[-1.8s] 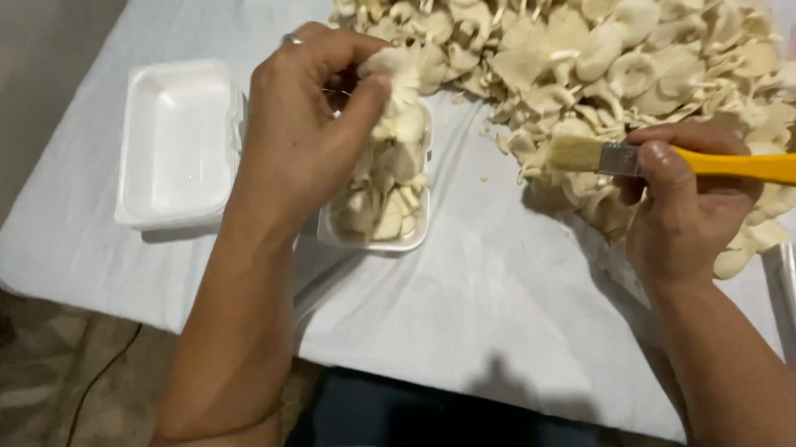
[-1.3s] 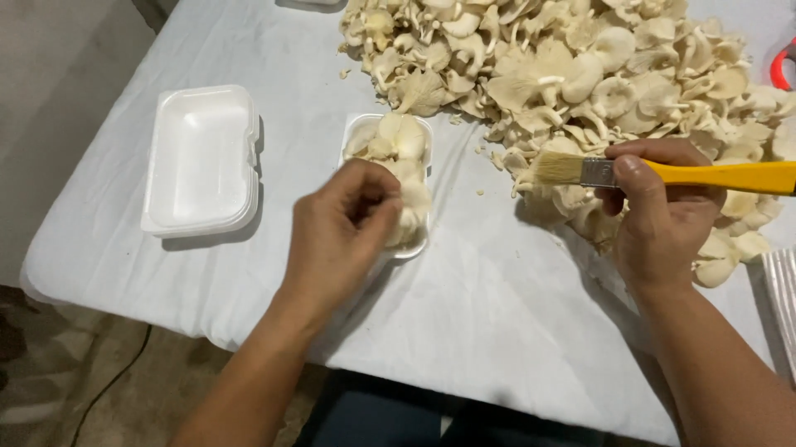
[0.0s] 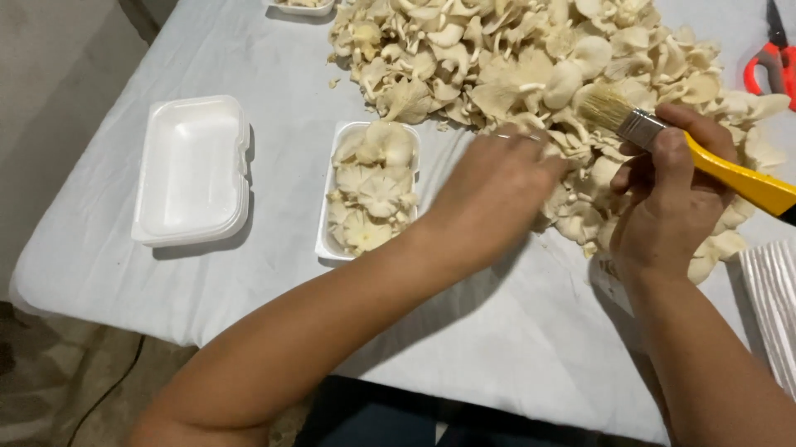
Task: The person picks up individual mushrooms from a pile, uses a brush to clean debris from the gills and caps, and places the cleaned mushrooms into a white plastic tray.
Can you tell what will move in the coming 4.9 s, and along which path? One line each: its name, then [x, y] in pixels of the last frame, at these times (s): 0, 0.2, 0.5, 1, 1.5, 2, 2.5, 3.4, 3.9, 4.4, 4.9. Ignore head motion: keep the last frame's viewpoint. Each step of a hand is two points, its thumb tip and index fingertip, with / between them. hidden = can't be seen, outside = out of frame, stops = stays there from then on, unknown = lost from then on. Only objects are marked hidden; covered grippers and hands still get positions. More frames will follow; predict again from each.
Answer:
yellow-handled paintbrush: [706, 161] [720, 161] [716, 168] [683, 173] [667, 173] [657, 211] [656, 205] [650, 204] [619, 220] [616, 217] [647, 195]
broad lobed oyster mushroom: hidden hidden [529, 147] [495, 167] [494, 195] [490, 200] [488, 199] [492, 200] [485, 201] [477, 209] [479, 206]
left hand: [538, 190]/[561, 167] [548, 214]/[569, 187] [514, 149]/[508, 162] [480, 144]/[505, 158] [493, 156]/[512, 201] [498, 176]/[473, 208] [488, 174]/[461, 209] [487, 203]/[490, 215] [474, 174]/[475, 211] [474, 159]/[497, 207] [478, 156]/[495, 204]
right hand: [672, 134]/[669, 117] [681, 126]/[674, 115] [680, 137]/[671, 124] [651, 151]/[634, 142] [626, 154]/[614, 149] [607, 186]/[598, 181] [617, 184]/[607, 178] [606, 183]/[598, 179] [543, 217]/[535, 205] [545, 207]/[540, 191] [596, 182]/[583, 183]

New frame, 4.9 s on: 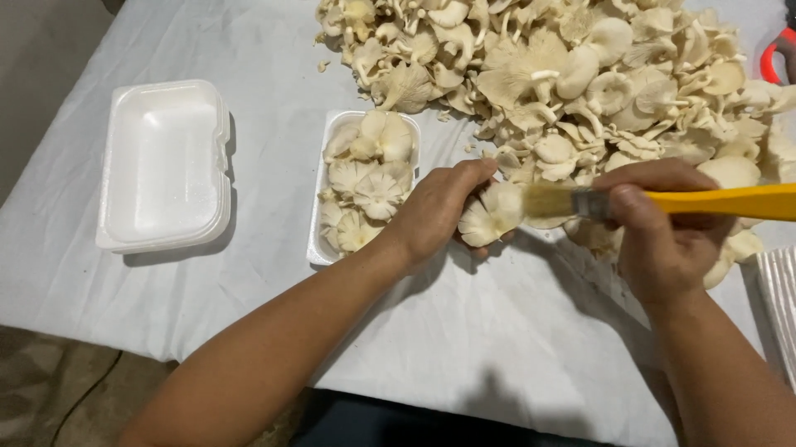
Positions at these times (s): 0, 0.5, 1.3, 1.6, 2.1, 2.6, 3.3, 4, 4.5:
yellow-handled paintbrush: [678, 202] [683, 177] [684, 189] [716, 182] [713, 168] [709, 178] [709, 179] [689, 177] [722, 166]
broad lobed oyster mushroom: [491, 212] [512, 184] [524, 206] [517, 195] [517, 203] [510, 203] [510, 217] [516, 213] [510, 199]
left hand: [493, 158]/[509, 210] [496, 200]/[511, 204] [511, 165]/[537, 190] [494, 153]/[519, 180] [491, 148]/[525, 175] [499, 157]/[520, 180] [490, 148]/[520, 189] [517, 212]/[530, 179] [503, 197]/[518, 169]
right hand: [621, 186]/[605, 187] [634, 166]/[614, 162] [614, 182]/[595, 177] [666, 164]/[647, 156] [661, 149]/[651, 143] [647, 159]/[627, 164] [666, 171]/[640, 163] [646, 172]/[622, 169] [687, 156]/[669, 153]

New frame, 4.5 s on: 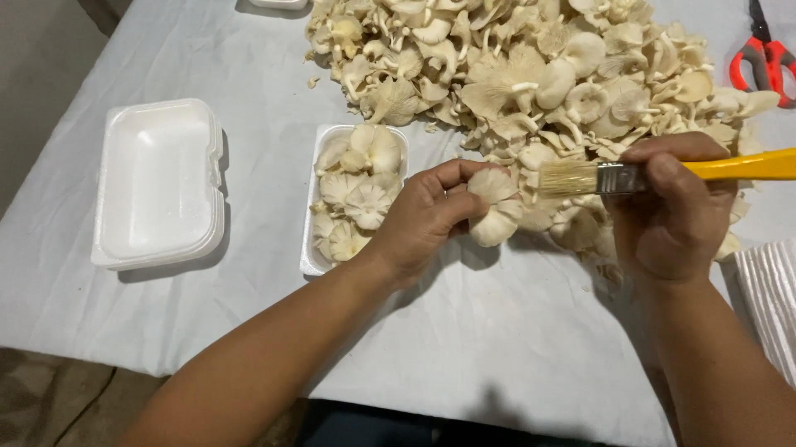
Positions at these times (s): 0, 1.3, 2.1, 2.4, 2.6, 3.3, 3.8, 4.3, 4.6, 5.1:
yellow-handled paintbrush: [690, 170] [675, 166] [670, 166] [670, 167] [670, 168] [669, 167] [668, 167] [665, 168] [662, 167] [675, 165]
broad lobed oyster mushroom: [494, 206] [376, 232] [361, 238] [376, 230] [383, 231] [377, 223] [379, 228] hidden hidden hidden
left hand: [487, 204]/[501, 177] [356, 239]/[365, 227] [347, 245]/[339, 229] [382, 254]/[366, 262] [380, 262]/[379, 252] [371, 245]/[366, 243] [374, 252]/[368, 231] [402, 247]/[379, 242] [402, 208]/[391, 144] [401, 217]/[387, 148]
right hand: [657, 162]/[641, 159] [629, 152]/[618, 153] [627, 154]/[616, 157] [625, 151]/[616, 155] [624, 152]/[616, 155] [625, 153]/[613, 156] [620, 153]/[609, 157] [619, 154]/[610, 158] [616, 156]/[605, 159] [629, 152]/[617, 156]

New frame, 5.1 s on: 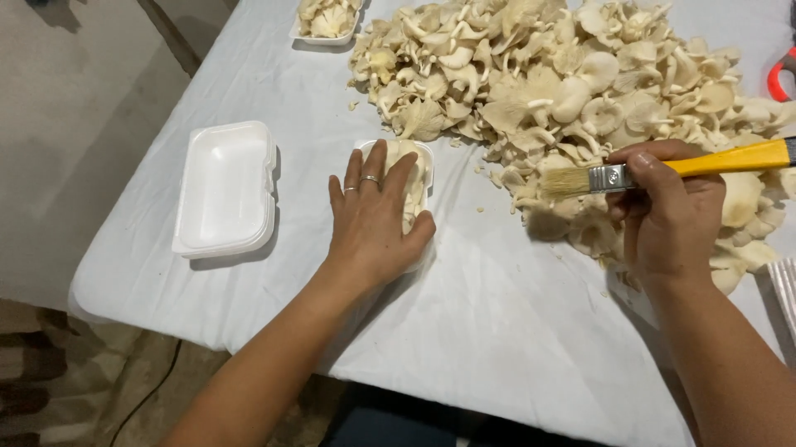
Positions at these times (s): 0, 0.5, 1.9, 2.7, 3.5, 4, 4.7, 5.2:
yellow-handled paintbrush: [678, 168] [746, 160] [666, 200] [658, 195] [640, 211] [689, 208] [652, 199] [691, 176]
small stemmed oyster mushroom: hidden hidden [529, 193] [527, 181] [524, 202] [525, 201] [512, 206] [530, 194]
left hand: [422, 217]/[412, 157] [532, 206]/[539, 199] [516, 177]/[541, 168] [533, 209]/[551, 163] [525, 172]/[547, 181] [524, 170]/[539, 185] [528, 170]/[543, 179] [532, 201]/[559, 188]
right hand: [633, 157]/[623, 160] [718, 127]/[706, 114] [591, 179]/[584, 172] [582, 181]/[577, 172] [565, 196]/[557, 189] [629, 181]/[620, 184] [585, 194]/[576, 188] [643, 154]/[629, 164]

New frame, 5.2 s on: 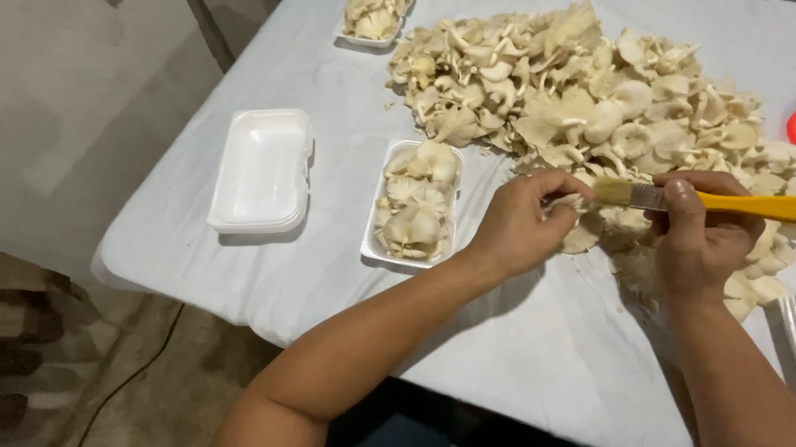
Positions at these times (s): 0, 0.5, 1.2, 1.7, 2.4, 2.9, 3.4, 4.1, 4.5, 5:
yellow-handled paintbrush: [721, 204] [708, 203] [705, 204] [709, 203] [707, 203] [712, 202] [762, 197] [753, 198] [698, 204] [712, 202]
small stemmed oyster mushroom: [566, 204] [413, 159] hidden hidden hidden hidden hidden hidden hidden hidden
left hand: [567, 211]/[595, 200] [414, 167]/[419, 151] [420, 172]/[436, 149] [427, 176]/[438, 142] [436, 178]/[444, 137] [401, 145]/[423, 132] [559, 233]/[581, 217] [550, 206]/[557, 211] [547, 171]/[550, 167] [558, 222]/[570, 183]
right hand: [678, 178]/[662, 186] [665, 178]/[651, 187] [661, 182]/[646, 190] [660, 182]/[646, 189] [657, 182]/[641, 188] [661, 181]/[646, 185] [717, 169]/[704, 179] [704, 173]/[689, 178] [649, 185]/[631, 190] [668, 185]/[656, 188]

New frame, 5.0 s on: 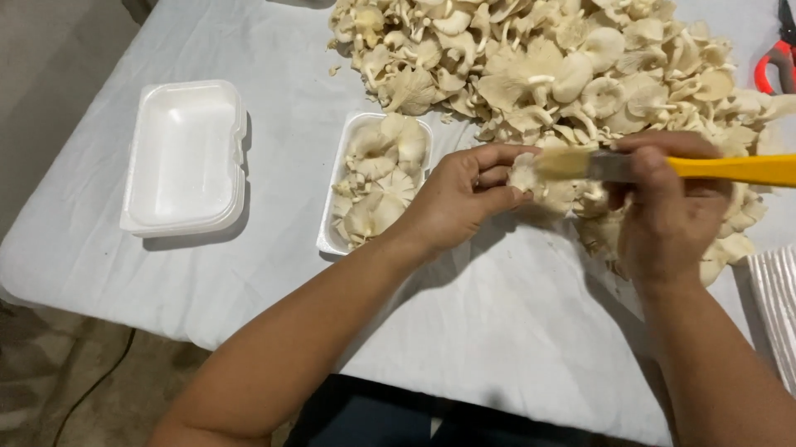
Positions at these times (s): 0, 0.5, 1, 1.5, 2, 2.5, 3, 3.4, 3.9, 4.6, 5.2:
yellow-handled paintbrush: [690, 168] [723, 157] [701, 156] [729, 154] [720, 159] [726, 171] [669, 185] [690, 172] [676, 170] [702, 166] [678, 155]
small pale oyster mushroom: [526, 175] [467, 117] [386, 164] [375, 169] stops
tiny oyster mushroom: hidden hidden hidden hidden hidden [529, 164] [522, 166] [455, 99] [351, 185] hidden hidden
left hand: [525, 199]/[536, 153] [467, 130]/[482, 111] [363, 167]/[383, 155] [488, 217]/[558, 173] [529, 185]/[543, 173] [524, 176]/[528, 151] [515, 179]/[538, 152] [456, 96]/[460, 89] [341, 193]/[342, 180] [484, 164]/[514, 147] [492, 205]/[533, 167]
right hand: [643, 151]/[629, 155] [681, 134]/[663, 143] [662, 139]/[655, 152] [686, 133]/[665, 136] [679, 137]/[659, 144] [683, 147]/[662, 141] [596, 169]/[586, 166] [635, 150]/[619, 155] [622, 150]/[606, 156] [654, 141]/[638, 143] [620, 143]/[608, 150]

